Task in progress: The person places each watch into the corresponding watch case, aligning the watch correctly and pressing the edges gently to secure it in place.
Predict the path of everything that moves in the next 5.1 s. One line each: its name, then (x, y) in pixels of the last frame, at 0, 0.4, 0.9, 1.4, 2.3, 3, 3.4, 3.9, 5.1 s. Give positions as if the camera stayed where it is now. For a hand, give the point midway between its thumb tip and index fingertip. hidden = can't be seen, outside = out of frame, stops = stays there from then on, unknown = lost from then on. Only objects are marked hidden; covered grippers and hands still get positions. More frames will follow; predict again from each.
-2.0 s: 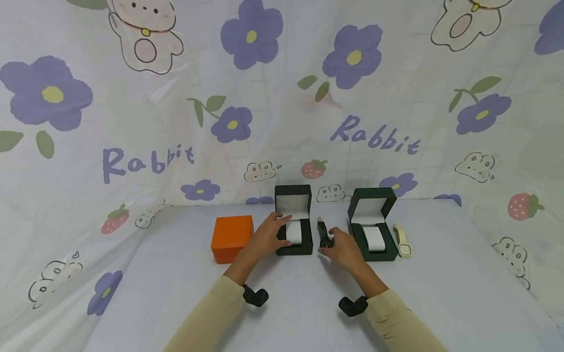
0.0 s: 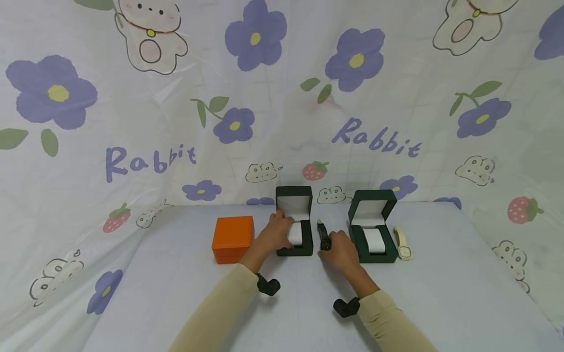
black wristwatch: (325, 242) (326, 242) (327, 242) (329, 239) (330, 230) (330, 230) (324, 231) (320, 232) (311, 233)
right hand: (325, 241) (326, 241) (326, 243) (326, 238) (326, 226) (324, 225) (320, 225) (315, 226) (314, 228)

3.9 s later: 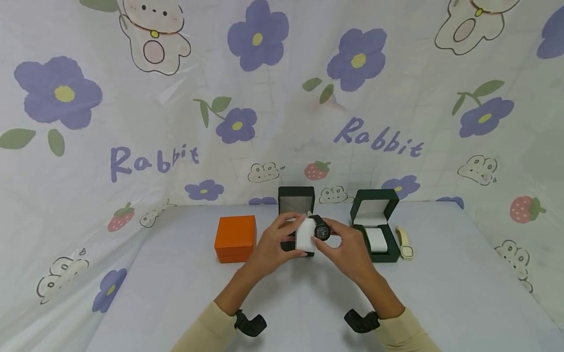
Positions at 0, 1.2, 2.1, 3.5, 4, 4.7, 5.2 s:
black wristwatch: (322, 232) (313, 233) (312, 225) (309, 223) (311, 226) (314, 231) (314, 236)

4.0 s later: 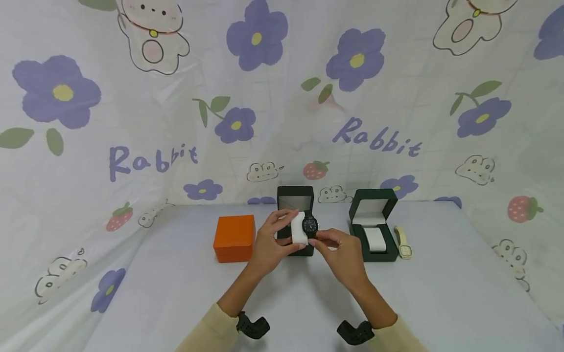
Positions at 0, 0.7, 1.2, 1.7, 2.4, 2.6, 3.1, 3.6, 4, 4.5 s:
black wristwatch: (310, 226) (313, 231) (313, 236) (312, 239) (313, 241) (312, 241) (310, 246) (312, 241) stops
white watch cushion: (300, 229) (305, 235) (305, 239) (305, 242) (306, 244) (306, 244) (307, 248) (307, 244) stops
left hand: (304, 223) (306, 227) (305, 233) (305, 235) (306, 238) (306, 238) (307, 240) (308, 238) stops

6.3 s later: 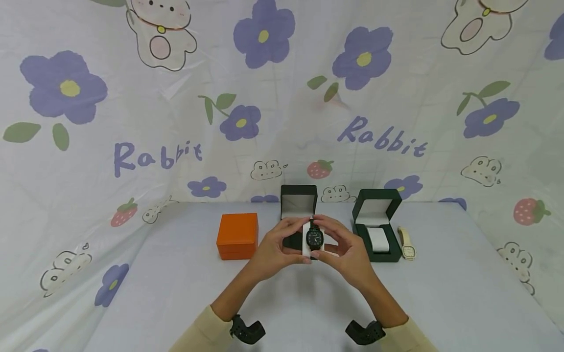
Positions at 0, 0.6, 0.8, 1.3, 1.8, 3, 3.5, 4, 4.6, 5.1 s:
black wristwatch: (315, 238) (316, 239) (314, 238) (310, 235) (309, 235) (306, 228) (303, 224) (303, 222) (300, 222) (298, 223)
white watch cushion: (312, 240) (313, 240) (313, 239) (309, 237) (308, 237) (305, 231) (302, 228) (302, 226) (300, 226) (298, 227)
left hand: (312, 233) (312, 233) (312, 232) (308, 230) (307, 230) (303, 226) (301, 222) (300, 219) (298, 219) (296, 222)
right hand: (316, 231) (316, 233) (316, 233) (312, 234) (310, 233) (312, 228) (309, 224) (309, 221) (307, 220) (304, 223)

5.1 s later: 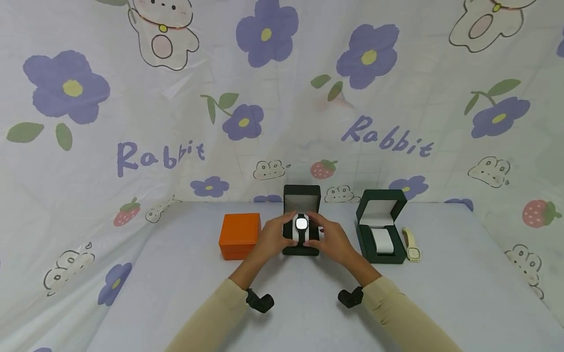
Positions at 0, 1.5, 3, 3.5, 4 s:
right hand: (307, 224) (307, 226) (309, 206) (314, 178) (317, 173)

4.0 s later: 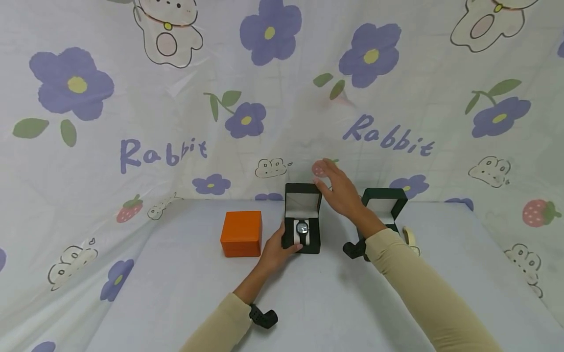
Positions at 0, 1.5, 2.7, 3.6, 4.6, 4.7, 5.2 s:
right hand: (318, 172) (311, 184) (311, 191) (311, 196) (311, 204) (311, 205) (311, 211)

